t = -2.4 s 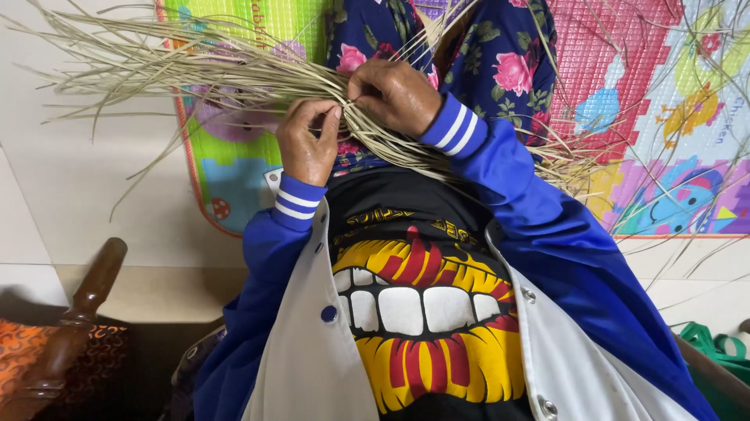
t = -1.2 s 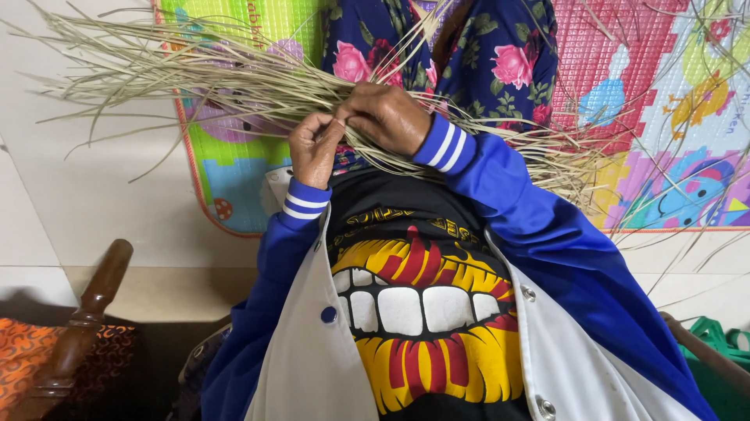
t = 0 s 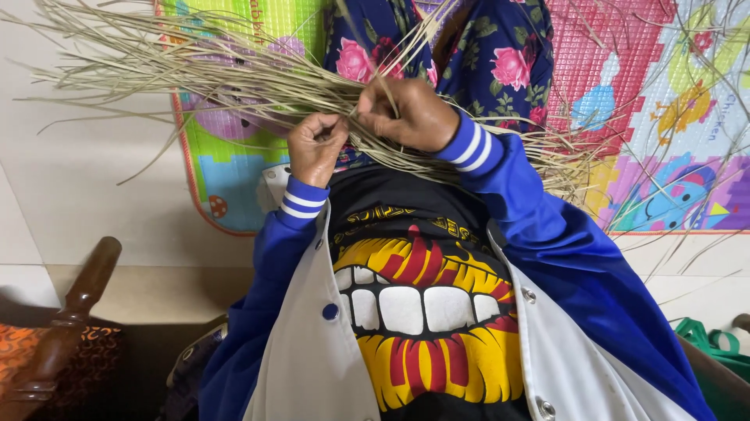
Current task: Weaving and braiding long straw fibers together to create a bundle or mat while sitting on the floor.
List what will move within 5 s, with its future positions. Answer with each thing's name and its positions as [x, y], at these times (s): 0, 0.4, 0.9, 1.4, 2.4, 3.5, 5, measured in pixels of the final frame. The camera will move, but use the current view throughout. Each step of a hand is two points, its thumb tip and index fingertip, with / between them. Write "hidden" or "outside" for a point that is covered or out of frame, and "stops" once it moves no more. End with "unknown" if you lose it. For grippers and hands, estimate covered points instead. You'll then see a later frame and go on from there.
left hand: [347, 124]/[344, 121] [351, 126]/[350, 124] [348, 127]/[348, 125] [347, 126]/[345, 124] [359, 119]/[357, 119] [362, 117]/[359, 121] [352, 103]/[348, 114]
right hand: [360, 122]/[364, 111] [354, 125]/[360, 123] [349, 112]/[345, 103] [355, 124]/[361, 118] [373, 117]/[378, 107] [367, 128]/[368, 122] [472, 120]/[463, 101]

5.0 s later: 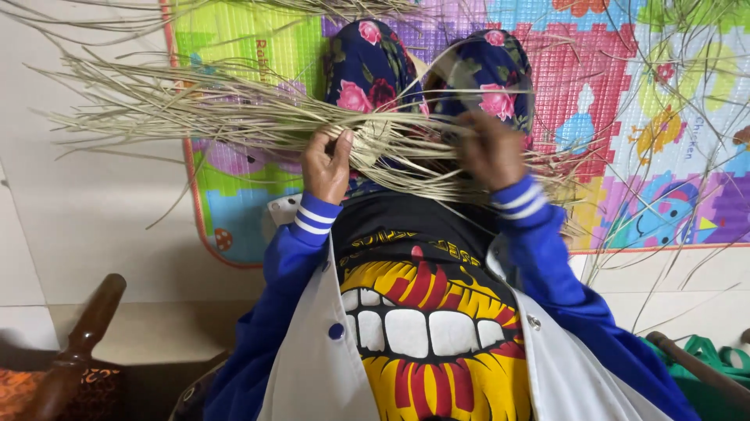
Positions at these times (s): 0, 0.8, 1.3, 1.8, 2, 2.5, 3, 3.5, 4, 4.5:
left hand: [352, 128]/[348, 138] [353, 130]/[352, 133] [357, 129]/[352, 140] [355, 122]/[353, 139] [296, 114]/[297, 130] [329, 138]/[324, 146] [354, 141]/[354, 144] [348, 133]/[344, 153] [355, 140]/[340, 156] [356, 146]/[354, 159]
right hand: [465, 140]/[456, 123] [369, 176]/[364, 133] [578, 114]/[625, 115] [389, 168]/[386, 141] [392, 161]/[376, 133] [385, 167]/[376, 141] [382, 165]/[377, 140] [382, 168]/[373, 145] [375, 187]/[381, 150] [383, 146]/[373, 137]

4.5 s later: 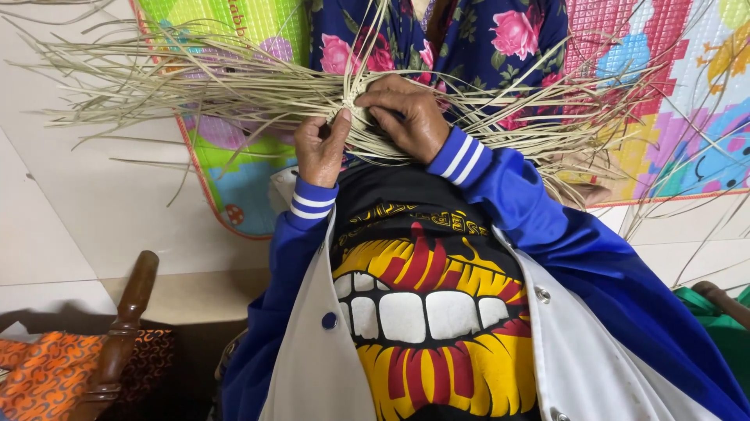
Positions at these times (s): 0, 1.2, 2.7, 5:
partly woven straw bundle: [360, 103] [360, 107] [371, 121] [331, 397]
left hand: [345, 115]/[345, 128] [347, 119]/[347, 122] [341, 125]/[341, 107] [379, 174]/[371, 156]
right hand: [371, 112]/[357, 103] [359, 109]/[367, 107] [335, 112]/[333, 70] unknown

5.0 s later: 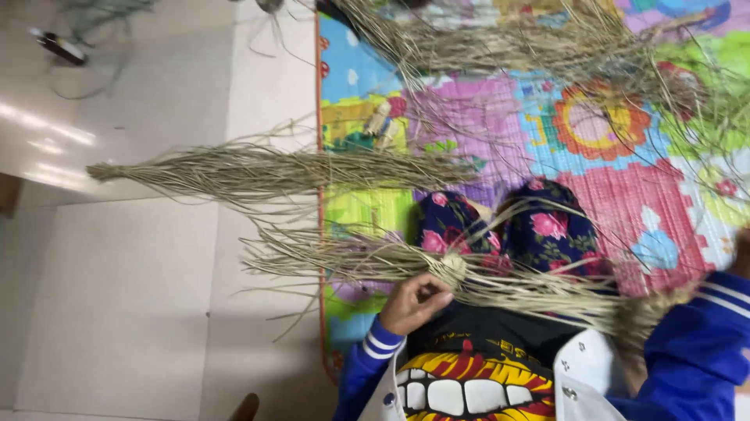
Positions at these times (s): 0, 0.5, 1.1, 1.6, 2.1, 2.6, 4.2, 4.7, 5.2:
partly woven straw bundle: [449, 270] [434, 290] stops
single long straw strand: hidden hidden [430, 266] [465, 291] [479, 273] [524, 309] [469, 289] hidden hidden
left hand: [451, 301]/[449, 291] [441, 285]/[438, 279] [359, 303]/[355, 303] [113, 319]/[112, 298] [468, 290]/[473, 277] [455, 330]/[457, 333] [417, 262]/[420, 258] unknown

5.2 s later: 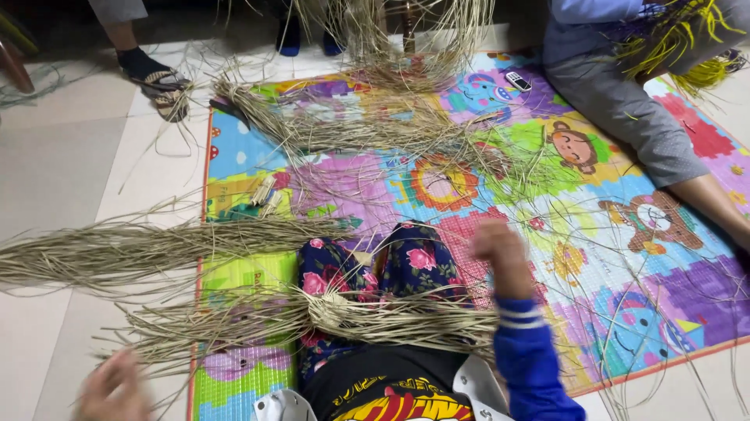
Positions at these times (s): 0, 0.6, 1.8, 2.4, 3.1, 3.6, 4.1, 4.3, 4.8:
single long straw strand: hidden [352, 299] [315, 352] [321, 295] [240, 312] [236, 324] [298, 328] [326, 305] [328, 300]
right hand: [490, 245]/[490, 246] [369, 304]/[370, 306] [506, 202]/[506, 194] [321, 293]/[313, 296] [344, 286]/[336, 294] [356, 286]/[347, 285] [439, 232]/[429, 229] [397, 264]/[371, 258] [336, 313]/[324, 312]

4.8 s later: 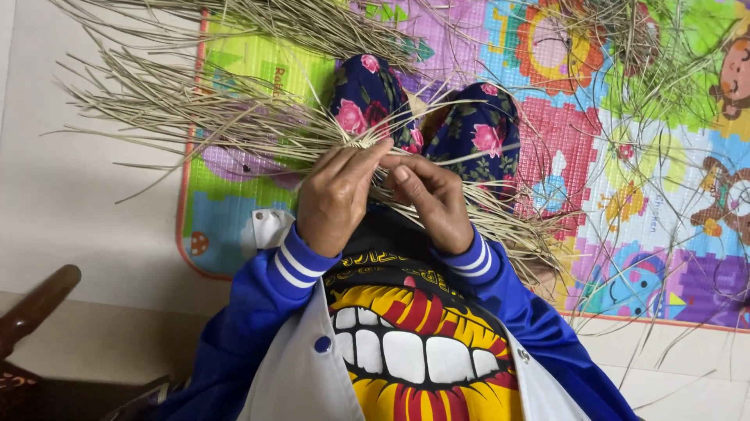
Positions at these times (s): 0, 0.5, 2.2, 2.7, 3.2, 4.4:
single long straw strand: [393, 152] [401, 155] [406, 90] [408, 135] [418, 111] [430, 113]
left hand: [374, 162]/[393, 138] [388, 182]/[373, 128] unknown
right hand: [397, 174]/[379, 162] [393, 163]/[385, 164] [450, 128]/[456, 115] [455, 126]/[458, 117] [454, 107]/[434, 95] [357, 155]/[357, 152]

